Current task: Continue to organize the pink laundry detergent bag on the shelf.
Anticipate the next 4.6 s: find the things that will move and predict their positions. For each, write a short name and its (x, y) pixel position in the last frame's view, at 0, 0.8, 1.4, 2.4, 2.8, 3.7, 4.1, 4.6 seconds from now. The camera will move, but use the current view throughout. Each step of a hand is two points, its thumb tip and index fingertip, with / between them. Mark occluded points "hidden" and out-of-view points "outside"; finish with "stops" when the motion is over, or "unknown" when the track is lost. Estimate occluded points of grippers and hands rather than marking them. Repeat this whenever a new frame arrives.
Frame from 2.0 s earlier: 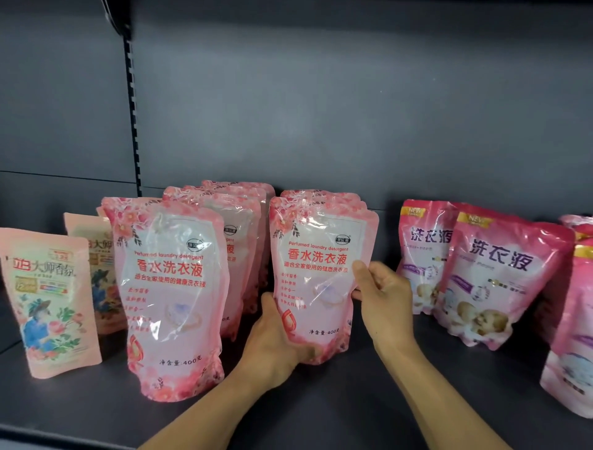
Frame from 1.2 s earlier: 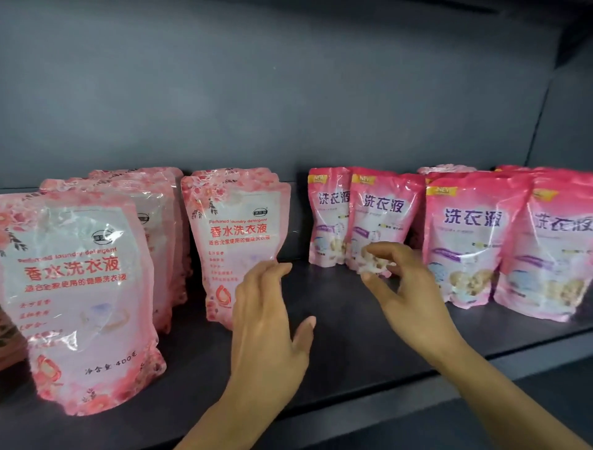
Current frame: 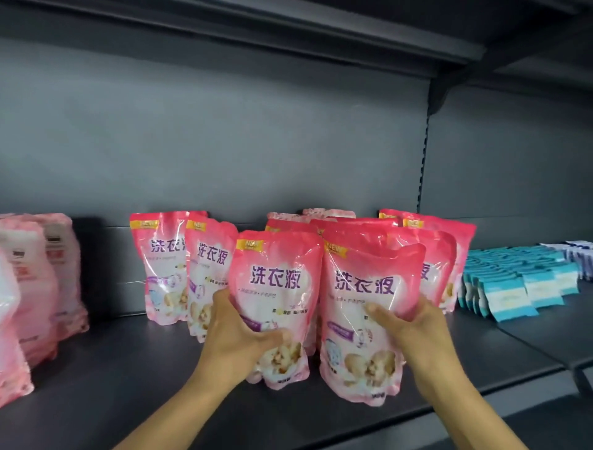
hot pink baby detergent pouch: (275, 306) (297, 307) (336, 301) (385, 287) (389, 288) (382, 286) (382, 286) hidden
hot pink baby detergent pouch: (367, 317) (397, 316) (449, 304) (466, 291) (474, 290) (483, 285) stops
hot pink baby detergent pouch: (209, 274) (209, 274) (209, 274) (209, 274) (209, 274) (211, 270) (241, 276) (322, 290)
hot pink baby detergent pouch: hidden hidden (285, 279) (285, 279) (285, 279) (294, 281) (316, 295) (404, 310)
left hand: (290, 335)/(249, 297) (311, 349)/(278, 311) (358, 350)/(319, 303) (405, 326)/(369, 296) (394, 347)/(355, 296) (235, 322)/(201, 266) (263, 328)/(224, 270) (341, 346)/(301, 287)
right hand: (363, 307)/(375, 288) (404, 295)/(398, 296) (460, 288)/(457, 290) (476, 275)/(472, 282) (458, 315)/(501, 274) (278, 312)/(302, 290) (304, 319)/(327, 301) (391, 336)/(411, 318)

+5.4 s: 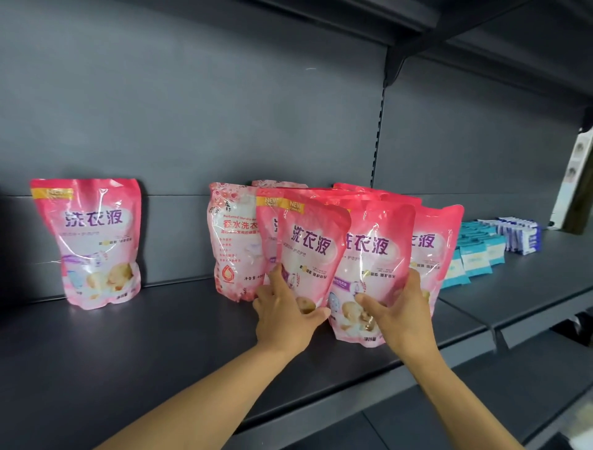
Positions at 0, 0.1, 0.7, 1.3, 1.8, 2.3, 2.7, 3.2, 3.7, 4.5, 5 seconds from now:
hot pink baby detergent pouch: (310, 262) (307, 261) (292, 263) stops
hot pink baby detergent pouch: (371, 271) (369, 270) (311, 299) stops
light pink floral detergent pouch: (235, 241) (235, 241) (237, 243) (135, 258) (144, 253) (145, 254) (98, 267) (96, 271) (64, 289) outside outside
light pink floral detergent pouch: (280, 185) (280, 185) (280, 185) (280, 185) (264, 233) (259, 230) (192, 242) (198, 248) (199, 272) (161, 298) outside
left hand: (329, 306)/(278, 260) (321, 310)/(275, 258) (228, 218)/(230, 217) (113, 221)/(118, 217) (121, 223)/(126, 217) (129, 231)/(132, 226) (81, 240)/(82, 236) (95, 273)/(92, 265) (43, 276)/(49, 268) outside outside
right hand: (357, 297)/(385, 271) (359, 291)/(399, 259) (272, 255)/(274, 209) (242, 210)/(240, 189) (263, 194)/(255, 184) (255, 193)/(251, 188) (175, 198)/(169, 191) (196, 225)/(208, 224) (192, 248)/(201, 234) (177, 284)/(171, 276) (27, 308)/(12, 305)

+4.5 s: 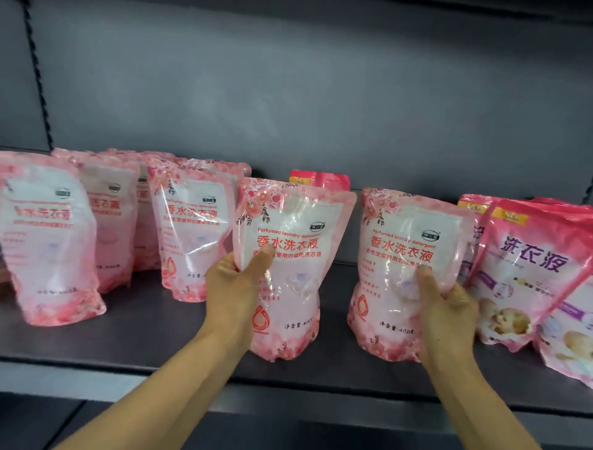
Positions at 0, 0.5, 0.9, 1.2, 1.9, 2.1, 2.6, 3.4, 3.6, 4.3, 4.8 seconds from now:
light pink floral detergent pouch: (289, 269) (183, 262) (175, 258) (177, 256) (184, 254) (174, 256) stops
light pink floral detergent pouch: (403, 274) (316, 276) (287, 268) (291, 271) (292, 268) (292, 270) (292, 267) (287, 266) stops
hot pink baby detergent pouch: (320, 179) (320, 179) (320, 179) (320, 179) (320, 179) (320, 179) (320, 179) (320, 179) (320, 179) (322, 219) (340, 223)
left hand: (273, 246)/(277, 244) (162, 238)/(172, 247) (156, 236)/(166, 236) (195, 319)/(143, 257) (195, 321)/(140, 256) (211, 333)/(147, 261) (288, 345)/(262, 284) (287, 343)/(261, 276) (332, 346)/(335, 300) (381, 292)/(368, 255) (369, 281)/(348, 250)
right hand: (421, 266)/(417, 258) (338, 258)/(330, 254) (312, 260)/(304, 255) (308, 274)/(307, 266) (317, 271)/(306, 263) (316, 271)/(305, 262) (306, 290)/(300, 278) (347, 332)/(357, 301) (384, 297)/(391, 274) (337, 216)/(342, 209) (357, 213)/(357, 222)

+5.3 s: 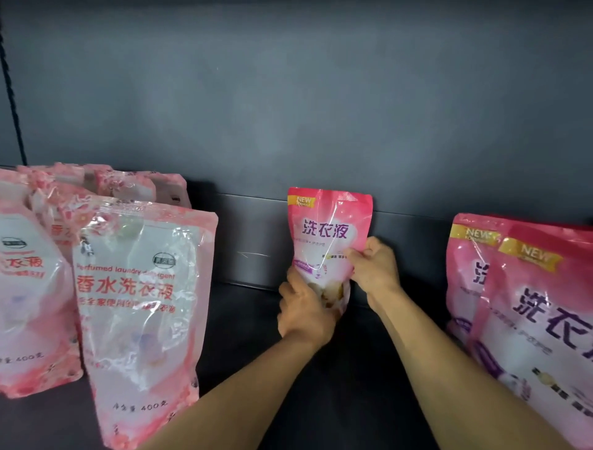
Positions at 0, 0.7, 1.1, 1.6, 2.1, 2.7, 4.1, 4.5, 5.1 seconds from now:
hot pink baby detergent pouch: (542, 334) (542, 334) (542, 334) (542, 334) (542, 334) (542, 334) (335, 280) (337, 282) (334, 275)
hot pink baby detergent pouch: (326, 249) (328, 250) (328, 249) (335, 248) (339, 249) (341, 195) stops
left hand: (349, 304)/(295, 269) (292, 266)/(303, 259) (287, 270)/(300, 259) (326, 291)/(292, 268) (337, 293)/(299, 272) (376, 338)/(349, 283) (281, 303)/(289, 311) (285, 316)/(292, 322) (276, 315)/(290, 315)
right hand: (346, 252)/(347, 249) (365, 229)/(355, 232) (366, 233)/(356, 230) (370, 257)/(362, 257) (376, 257)/(367, 255) (420, 273)/(434, 230) (366, 230)/(351, 233) (355, 341)/(349, 337) (366, 333)/(366, 346)

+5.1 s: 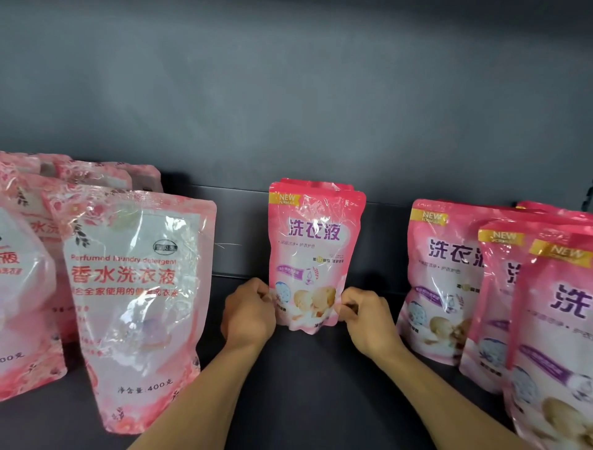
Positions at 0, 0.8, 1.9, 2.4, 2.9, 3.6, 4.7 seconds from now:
hot pink baby detergent pouch: (312, 258) (315, 257) (316, 193) stops
hot pink baby detergent pouch: (558, 339) (558, 339) outside (501, 358) (324, 292) (315, 284) (309, 284)
left hand: (260, 299)/(273, 298) (265, 295)/(271, 294) outside/(535, 321) (408, 289)/(426, 293) (272, 238)/(276, 242) (346, 367)/(268, 289) (325, 367)/(263, 285)
right hand: (342, 308)/(343, 318) (335, 310)/(337, 315) outside (548, 262)/(510, 251) (366, 224)/(354, 248) (364, 287)/(357, 311) (342, 198)/(342, 211)

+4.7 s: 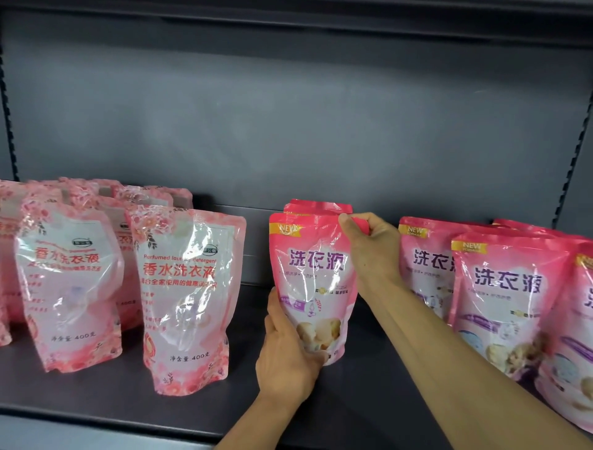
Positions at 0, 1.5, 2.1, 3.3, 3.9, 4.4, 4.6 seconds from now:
hot pink baby detergent pouch: (502, 304) (502, 304) (502, 304) (502, 304) (488, 312) (349, 320) (318, 314)
left hand: (328, 353)/(277, 285) (278, 226)/(288, 254) (277, 234)/(295, 251) (468, 312)/(456, 288) (455, 265)/(480, 278) (310, 263)/(325, 291) (278, 261)/(289, 284)
right hand: (340, 215)/(340, 225) (357, 250)/(350, 272) (357, 250)/(352, 274) (548, 341)/(567, 313) (523, 377)/(540, 330) (340, 417)/(356, 340) (303, 405)/(328, 333)

